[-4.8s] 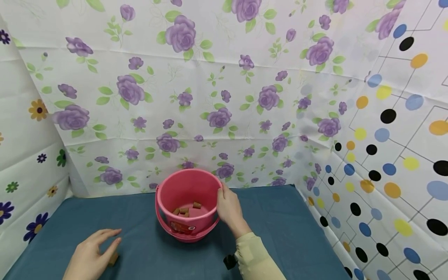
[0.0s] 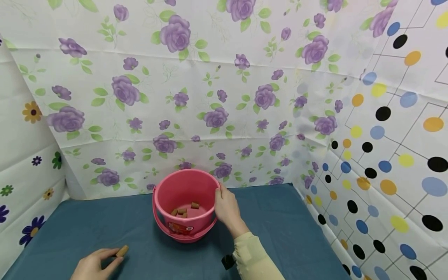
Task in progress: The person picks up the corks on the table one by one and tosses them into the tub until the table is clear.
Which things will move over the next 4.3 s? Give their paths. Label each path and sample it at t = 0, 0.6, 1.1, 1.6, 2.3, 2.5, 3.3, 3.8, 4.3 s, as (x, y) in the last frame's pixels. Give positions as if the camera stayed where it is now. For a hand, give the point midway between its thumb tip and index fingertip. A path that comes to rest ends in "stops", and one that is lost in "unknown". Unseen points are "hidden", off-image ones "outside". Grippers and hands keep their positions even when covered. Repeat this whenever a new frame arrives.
small brown cork: (122, 251) (130, 240) (138, 228) (146, 218) (166, 203) (170, 200) (178, 196) (183, 191) hidden
left hand: (123, 254) (131, 238) (139, 227) (146, 216) (164, 201) (169, 199) (177, 195) (182, 191) (184, 190)

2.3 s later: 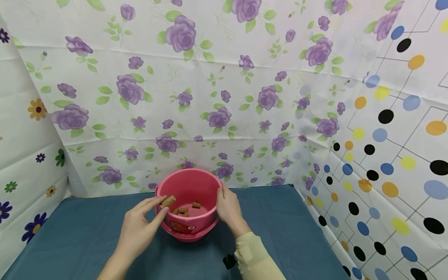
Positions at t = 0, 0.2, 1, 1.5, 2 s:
small brown cork: (169, 201) (173, 199) (181, 195) (186, 190) hidden
left hand: (167, 200) (172, 198) (180, 195) (185, 191) (186, 189)

